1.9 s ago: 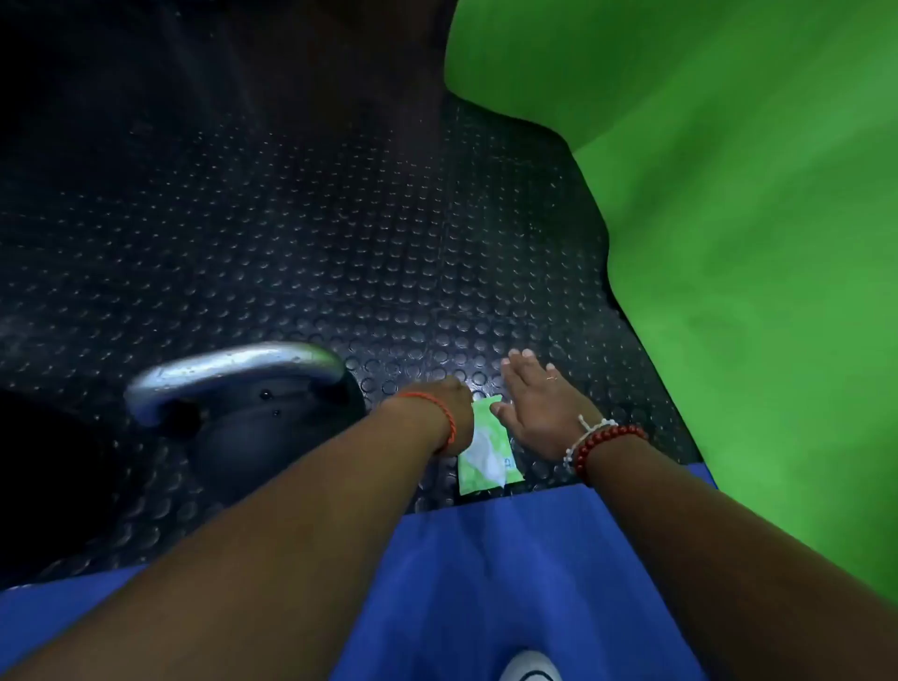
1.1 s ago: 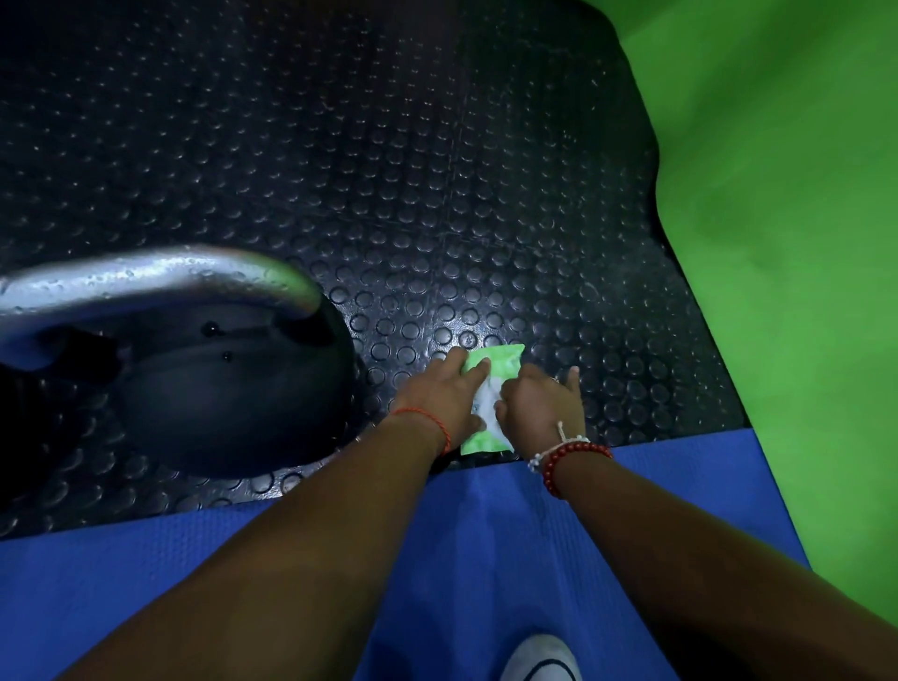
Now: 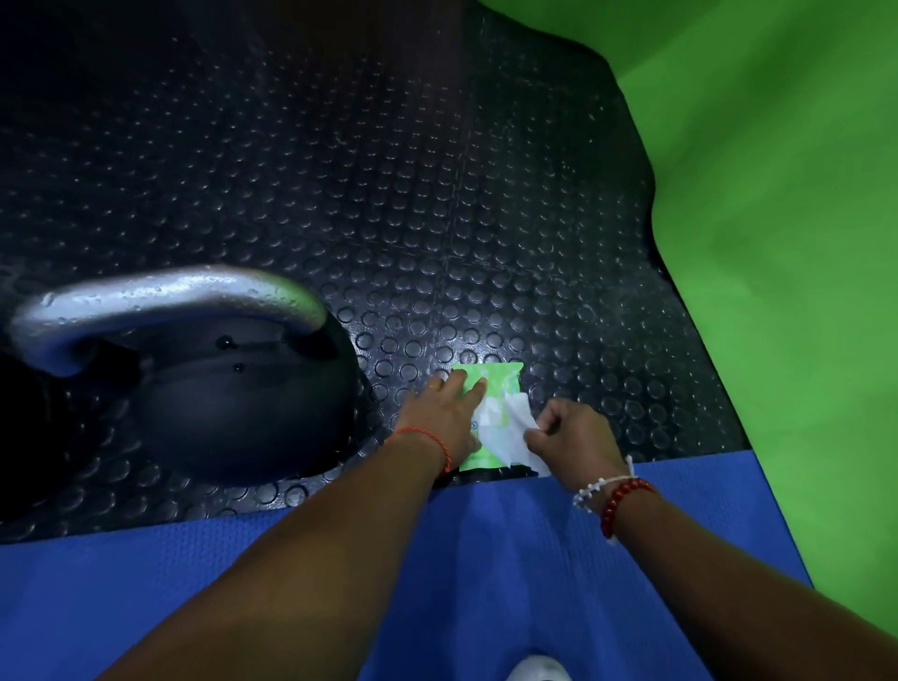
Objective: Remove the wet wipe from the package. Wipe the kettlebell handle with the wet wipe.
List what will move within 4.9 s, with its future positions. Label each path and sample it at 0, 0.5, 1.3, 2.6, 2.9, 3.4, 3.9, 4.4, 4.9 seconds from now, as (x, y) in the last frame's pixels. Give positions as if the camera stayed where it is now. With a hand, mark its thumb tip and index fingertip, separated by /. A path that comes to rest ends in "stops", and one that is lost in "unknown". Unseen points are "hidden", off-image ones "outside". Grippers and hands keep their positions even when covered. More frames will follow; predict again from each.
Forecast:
white wet wipe: (518, 430) (481, 402) (351, 353) (348, 347) (347, 337) (336, 301) (341, 344) (299, 359) (294, 358)
left hand: (477, 434)/(482, 369) (362, 461)/(360, 398) (246, 430)/(233, 367) (248, 417)/(217, 349) stops
right hand: (534, 435)/(541, 438) (480, 381)/(480, 384) (349, 341)/(354, 334) (350, 337)/(335, 315) (351, 325)/(323, 305) (342, 309)/(298, 297) (351, 346)/(340, 303) (316, 343)/(323, 345) (303, 352)/(313, 352)

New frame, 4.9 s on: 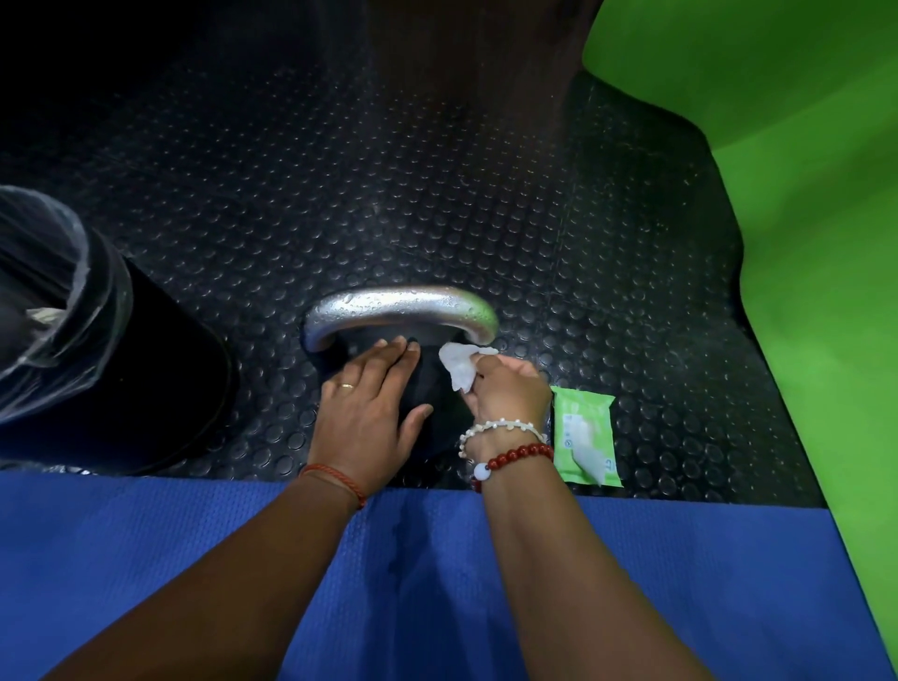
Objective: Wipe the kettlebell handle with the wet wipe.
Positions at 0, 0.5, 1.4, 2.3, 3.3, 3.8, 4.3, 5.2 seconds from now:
white wet wipe: (462, 362) (490, 355) (496, 311) (497, 312) (458, 347) stops
left hand: (425, 402)/(406, 347) (425, 402)/(407, 349) (427, 401)/(406, 343) (434, 329)/(444, 321) (448, 362)/(458, 345) (449, 353)/(456, 340) (446, 340)/(444, 325) (457, 345)/(454, 325)
right hand: (470, 359)/(482, 360) (504, 340)/(498, 336) (485, 316)/(476, 317) (511, 319)/(492, 305) (480, 383)/(478, 356) stops

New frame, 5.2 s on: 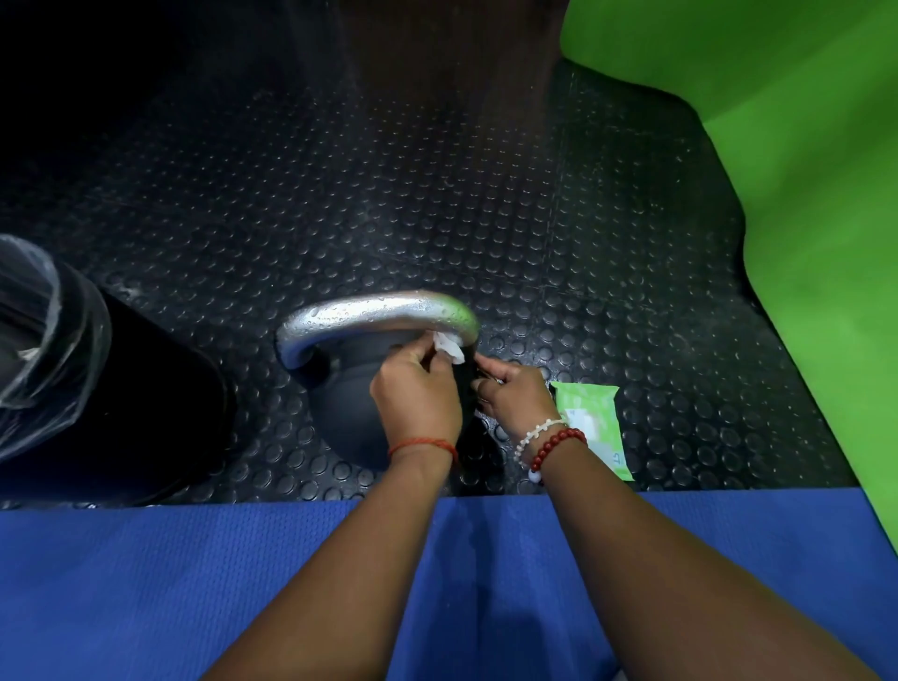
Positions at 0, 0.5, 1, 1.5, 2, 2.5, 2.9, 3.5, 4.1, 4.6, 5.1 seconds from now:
white wet wipe: (448, 347) (448, 348) (453, 355) (460, 357) (456, 357) (458, 358) (465, 354) (462, 346) (461, 356) (468, 357) (476, 346)
left hand: (438, 350)/(435, 330) (430, 345)/(432, 331) (441, 360)/(441, 341) (443, 355)/(446, 337) (432, 346)/(436, 332) (432, 346)/(436, 333) (450, 350)/(455, 344) (454, 347)/(446, 343) (414, 366)/(413, 340) (407, 382)/(401, 345) (408, 384)/(403, 344)
right hand: (471, 386)/(466, 358) (470, 385)/(465, 357) (473, 385)/(466, 358) (472, 383)/(464, 359) (473, 382)/(465, 356) (476, 381)/(468, 357) (474, 384)/(464, 364) (485, 359)/(482, 354) (487, 345)/(483, 329) (484, 340)/(465, 322) (491, 331)/(466, 311)

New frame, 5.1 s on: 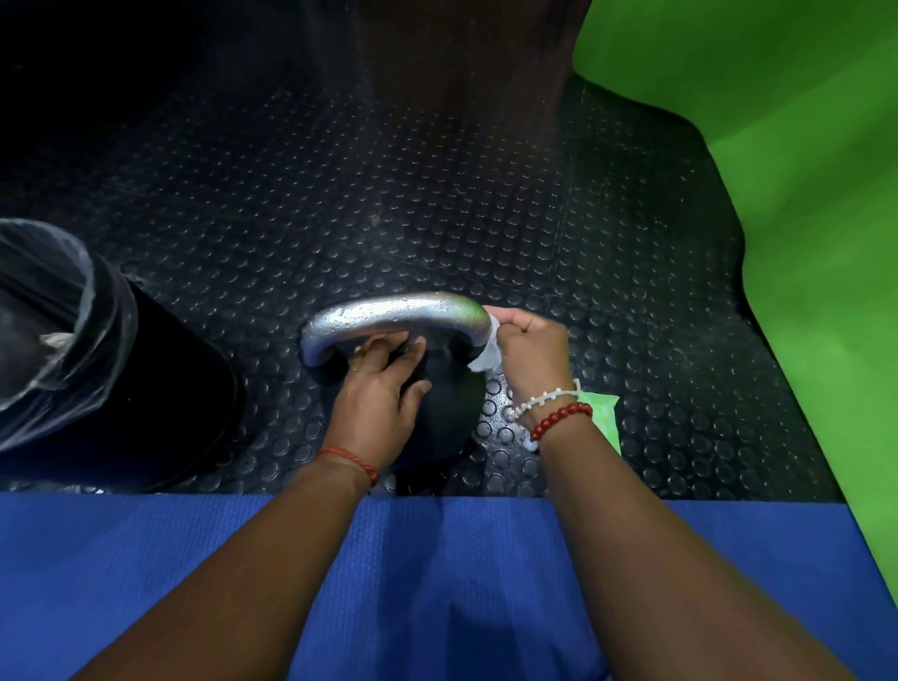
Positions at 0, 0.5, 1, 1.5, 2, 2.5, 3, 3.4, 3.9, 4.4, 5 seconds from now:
left hand: (422, 384)/(418, 344) (420, 388)/(416, 344) (420, 388)/(416, 342) (421, 387)/(417, 343) (423, 386)/(407, 338) (411, 377)/(403, 335) (411, 375)/(404, 333) (411, 376)/(404, 336) (398, 386)/(377, 368) (345, 353)/(299, 332) (348, 356)/(327, 356)
right hand: (503, 336)/(480, 315) (503, 337)/(474, 321) (500, 331)/(477, 325) (501, 331)/(476, 325) (499, 332)/(474, 325) (500, 334)/(477, 325) (506, 338)/(483, 320) (499, 355)/(500, 325) (504, 348)/(494, 320) (504, 346)/(493, 321) (501, 336)/(474, 320)

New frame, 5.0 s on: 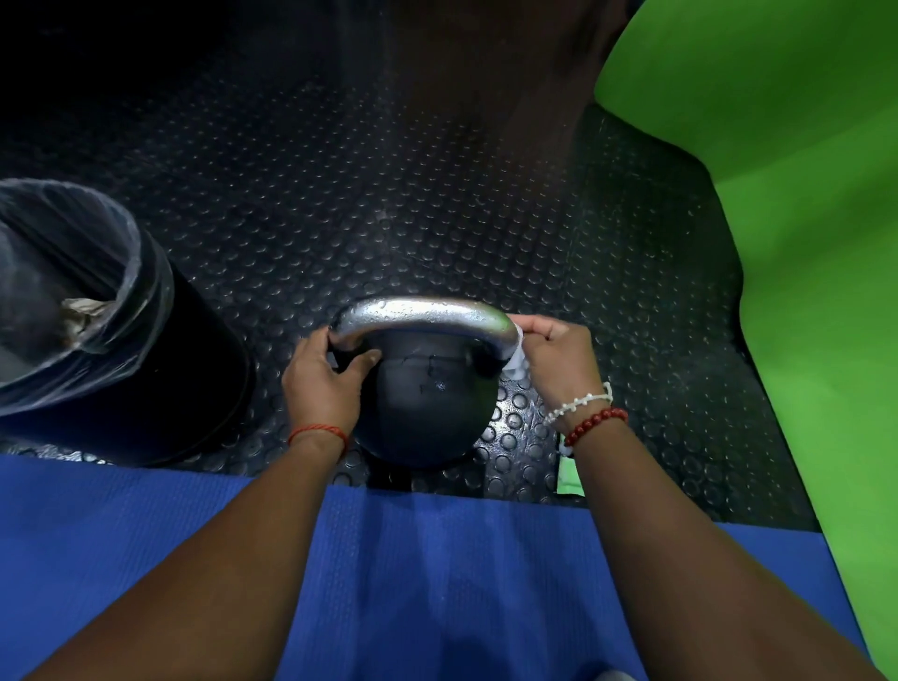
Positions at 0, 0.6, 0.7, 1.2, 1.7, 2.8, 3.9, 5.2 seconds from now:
white wet wipe: (515, 351) (517, 343) (520, 339) (515, 346) (505, 357) (475, 355) (484, 371) (525, 348)
right hand: (523, 344)/(499, 327) (508, 326)/(486, 333) (509, 325)/(487, 330) (523, 338)/(497, 322) (526, 346)/(519, 321) (475, 349)/(481, 343) (503, 361)/(505, 357) (520, 332)/(503, 325)

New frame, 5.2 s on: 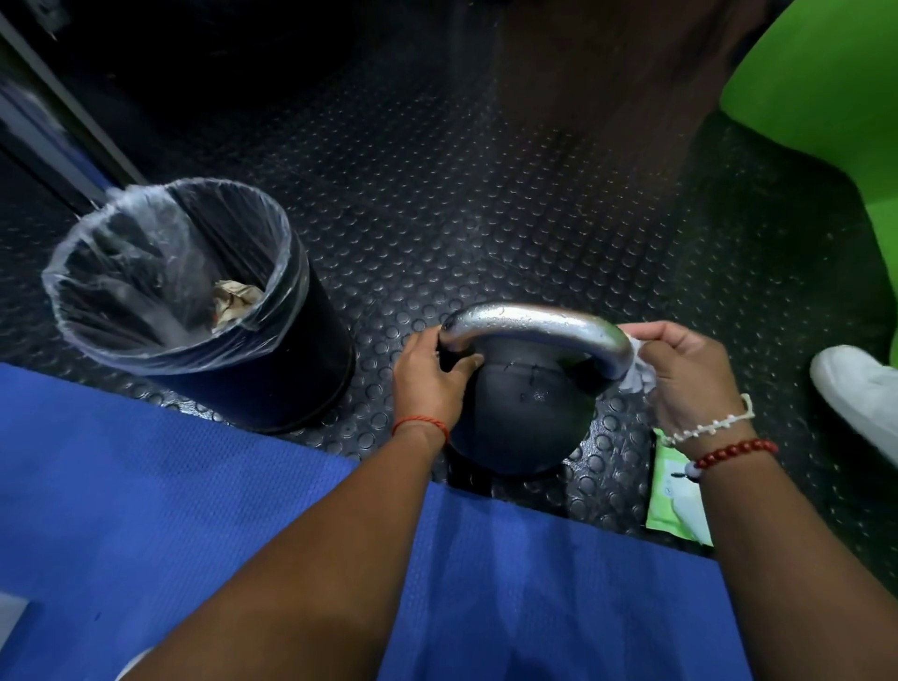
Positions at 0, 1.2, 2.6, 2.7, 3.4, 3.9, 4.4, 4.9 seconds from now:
white wet wipe: (637, 369) (638, 360) (591, 364) (586, 367) (588, 366) (609, 374) (638, 362) (631, 341)
right hand: (631, 352)/(617, 343) (624, 344)/(608, 339) (596, 365)/(596, 363) (589, 364)/(588, 358) (587, 359)/(596, 347) (639, 355)/(630, 349) (640, 340)/(627, 335) (618, 323)/(602, 326)

